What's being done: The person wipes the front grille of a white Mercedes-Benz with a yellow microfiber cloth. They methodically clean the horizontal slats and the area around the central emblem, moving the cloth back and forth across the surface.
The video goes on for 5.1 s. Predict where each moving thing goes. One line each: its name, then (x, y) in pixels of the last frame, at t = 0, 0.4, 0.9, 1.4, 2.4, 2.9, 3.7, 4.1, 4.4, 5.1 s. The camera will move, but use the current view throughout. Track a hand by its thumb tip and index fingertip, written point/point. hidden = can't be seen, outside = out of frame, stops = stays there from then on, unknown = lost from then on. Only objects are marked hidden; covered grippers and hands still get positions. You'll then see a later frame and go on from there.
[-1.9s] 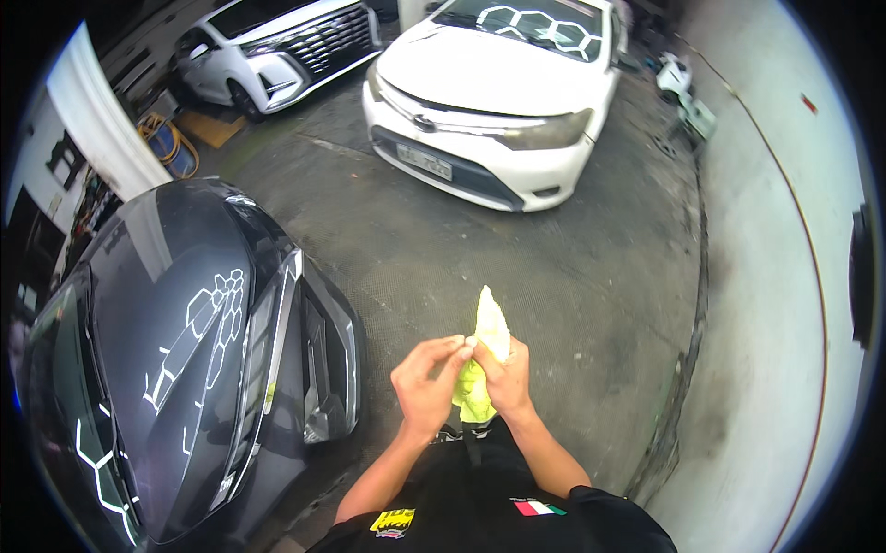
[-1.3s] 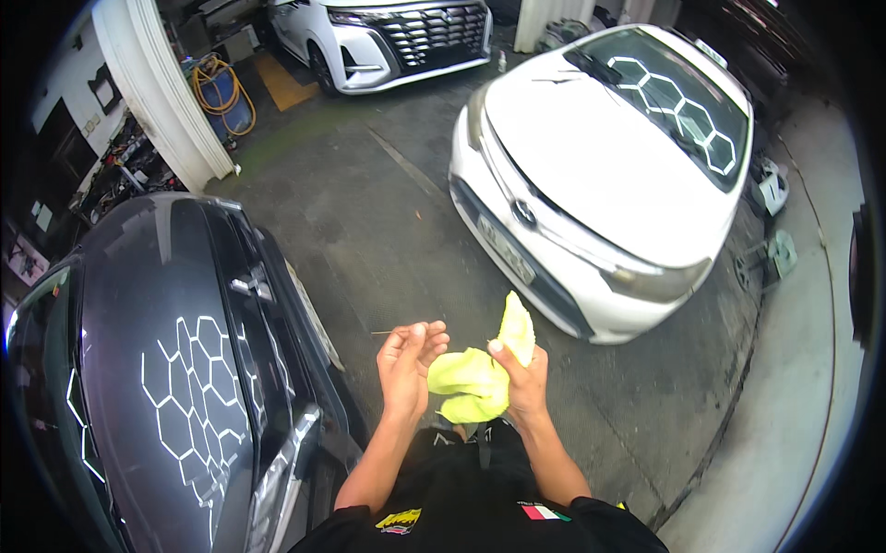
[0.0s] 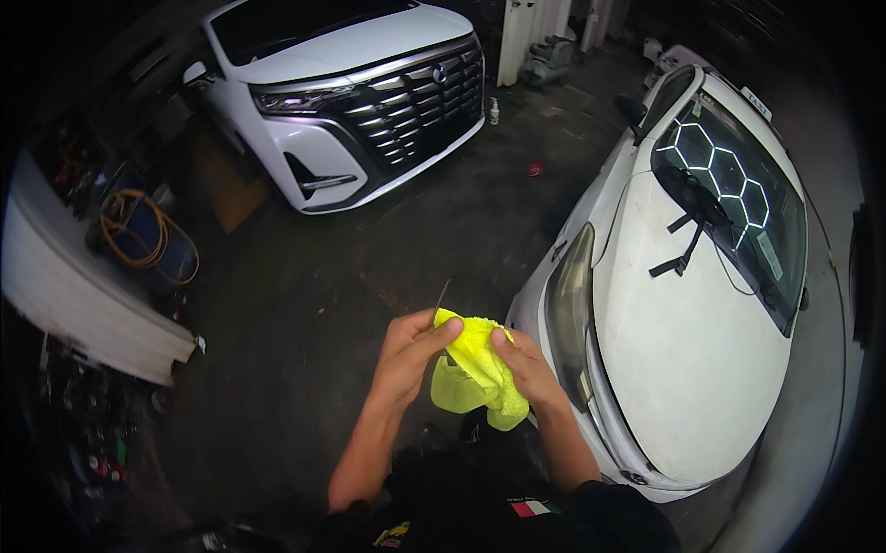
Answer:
yellow microfiber cloth: (478, 366) (454, 167) (469, 82) (483, 94) (494, 64) (490, 57) (499, 46) stops
thin wooden stick: (440, 300) (389, 161) (451, 101) (468, 85) hidden hidden hidden hidden hidden hidden
left hand: (457, 322)/(467, 323) (414, 161)/(420, 180) (443, 70)/(450, 80) (474, 87)/(477, 92) (479, 62)/(479, 63) (469, 52)/(469, 52) (490, 47)/(492, 44) stops
right hand: (490, 330)/(465, 340) (484, 173)/(470, 188) (470, 82)/(469, 90) (492, 87)/(484, 93) (501, 60)/(494, 63) (495, 48)/(487, 52) (499, 37)/(492, 41) stops

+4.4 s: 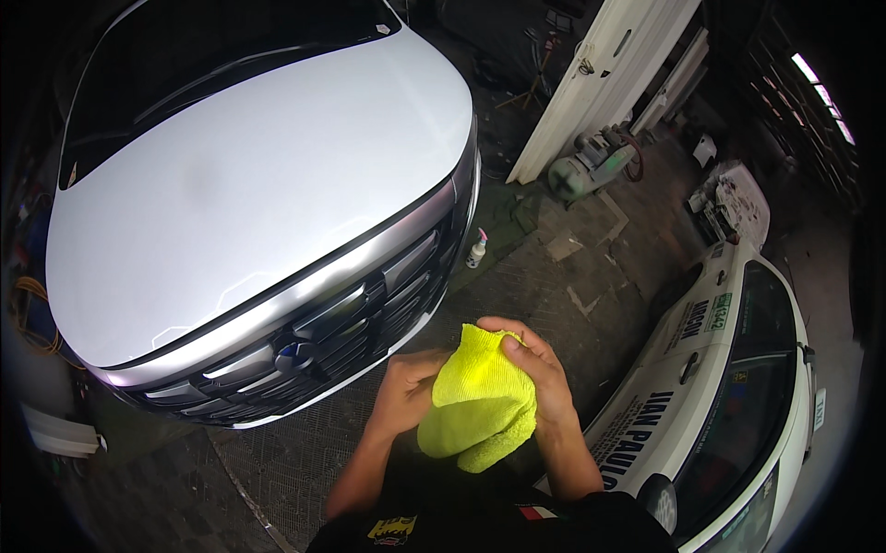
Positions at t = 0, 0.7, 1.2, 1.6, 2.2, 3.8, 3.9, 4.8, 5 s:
yellow microfiber cloth: (479, 395) (491, 378) (490, 365) (492, 365) (486, 366) (501, 337) (503, 336) (478, 309) (492, 294)
left hand: (454, 375)/(468, 362) (467, 362)/(484, 353) (468, 361)/(481, 354) (458, 365)/(481, 357) (459, 369)/(478, 361) (481, 318)/(492, 320) (485, 319)/(494, 320) (452, 283)/(458, 276) (451, 249)/(451, 237)
right hand: (506, 339)/(479, 322) (520, 318)/(505, 305) (509, 337)/(493, 328) (513, 335)/(499, 329) (503, 350)/(492, 328) (500, 341)/(497, 314) (497, 342)/(496, 314) (502, 330)/(499, 291) (573, 286)/(536, 284)

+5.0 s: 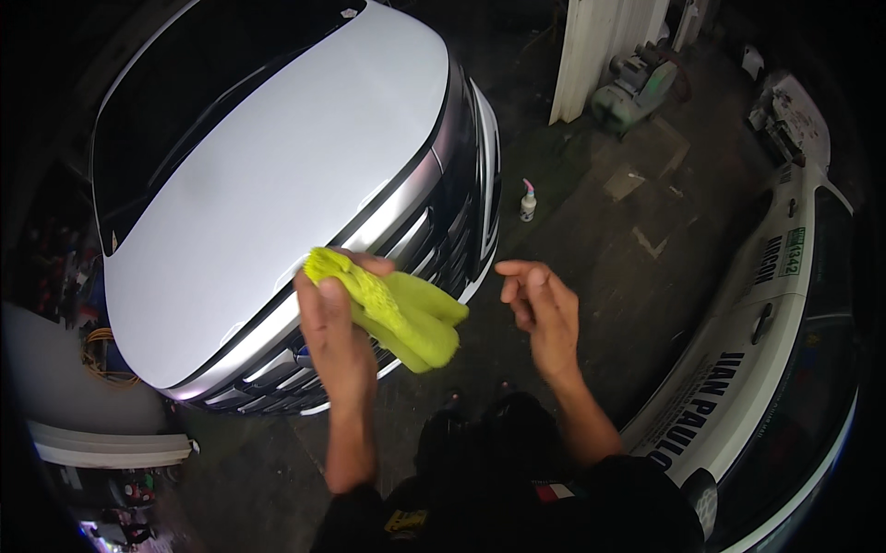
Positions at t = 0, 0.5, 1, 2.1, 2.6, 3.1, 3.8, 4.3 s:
yellow microfiber cloth: (392, 310) (367, 302) (402, 353) (392, 450) (413, 385) (428, 372) stops
left hand: (320, 279)/(342, 257) (178, 228)/(203, 179) (182, 417)/(207, 429) (262, 487)/(277, 479) (400, 387)/(407, 384) (402, 372)/(407, 367) (395, 367)/(401, 360) (404, 367)/(409, 362)
right hand: (539, 270)/(499, 270) (472, 333)/(451, 349) (510, 281)/(491, 271) (447, 444)/(424, 443) (418, 390)/(406, 375) (443, 358)/(440, 357) (433, 365)/(424, 354) (435, 361)/(426, 357)

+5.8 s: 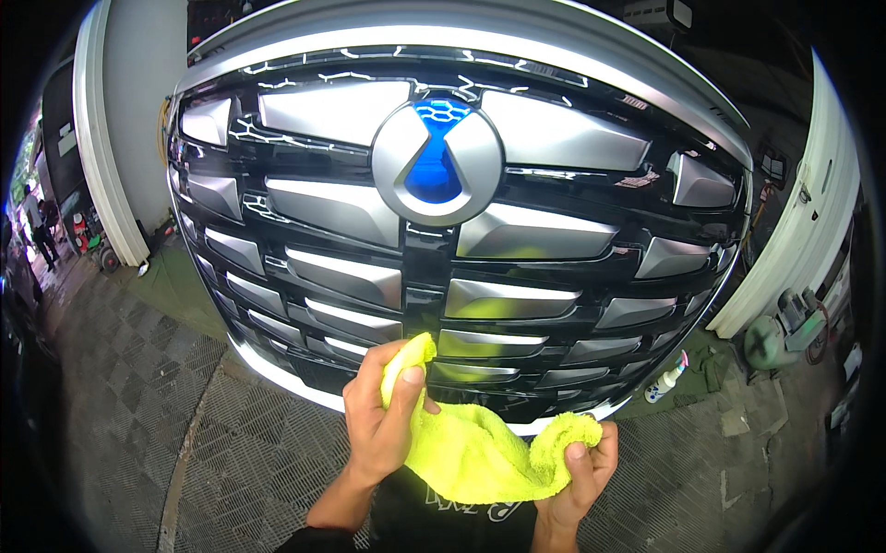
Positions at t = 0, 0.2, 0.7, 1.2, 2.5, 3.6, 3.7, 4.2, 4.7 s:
yellow microfiber cloth: (478, 449) (474, 447) (423, 446) (446, 450) (474, 415) (476, 398) (477, 399) (496, 399) (493, 408)
left hand: (419, 369)/(415, 340) (415, 358)/(419, 339) (336, 368)/(362, 350) (421, 356)/(411, 339) (421, 334)/(414, 325) (421, 327)/(414, 318) (416, 329)/(406, 322) (416, 323)/(400, 325) (395, 339)/(381, 350)
right hand: (574, 447)/(579, 428) (591, 439)/(589, 407) (534, 442)/(526, 425) (523, 456)/(522, 433) (550, 459)/(531, 435) (549, 451)/(532, 421) (558, 450)/(540, 425) (582, 441)/(560, 418) (594, 438)/(570, 412)

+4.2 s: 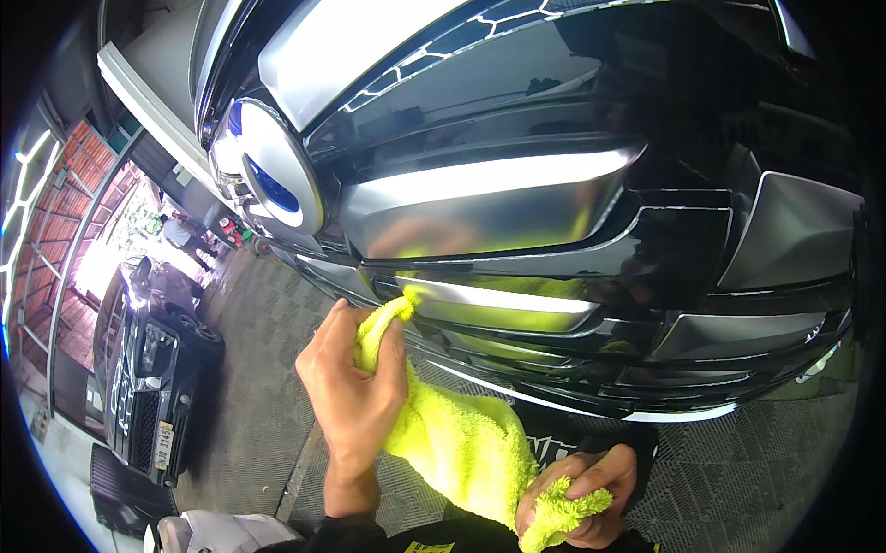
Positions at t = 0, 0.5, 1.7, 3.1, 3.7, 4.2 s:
yellow microfiber cloth: (460, 440) (468, 443) (468, 441) (479, 440) (496, 442) (506, 459)
left hand: (392, 324)/(377, 325) (390, 335)/(384, 344) (402, 338)/(393, 325) (399, 320)/(399, 325) (399, 322)/(389, 325) (398, 324)/(399, 330)
right hand: (565, 531)/(570, 481) (585, 534)/(586, 479) (586, 535)/(594, 483) (605, 533)/(612, 480) (626, 523)/(631, 473) (635, 534)/(639, 484)

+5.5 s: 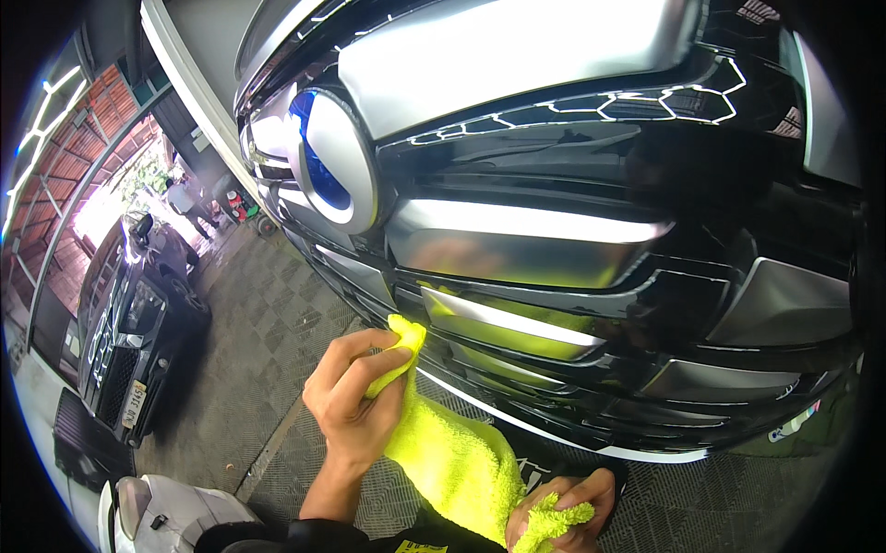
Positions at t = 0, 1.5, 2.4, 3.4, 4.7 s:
yellow microfiber cloth: (454, 456) (454, 435) (444, 432) (450, 430) (453, 431)
left hand: (402, 366)/(401, 351) (410, 363)/(418, 338) (416, 354)/(411, 334) (395, 357)/(412, 335) (428, 362)/(427, 344)
right hand: (545, 527)/(558, 492) (534, 538)/(544, 494) (525, 541)/(530, 496) (530, 544)/(535, 499) (509, 540)/(513, 496)

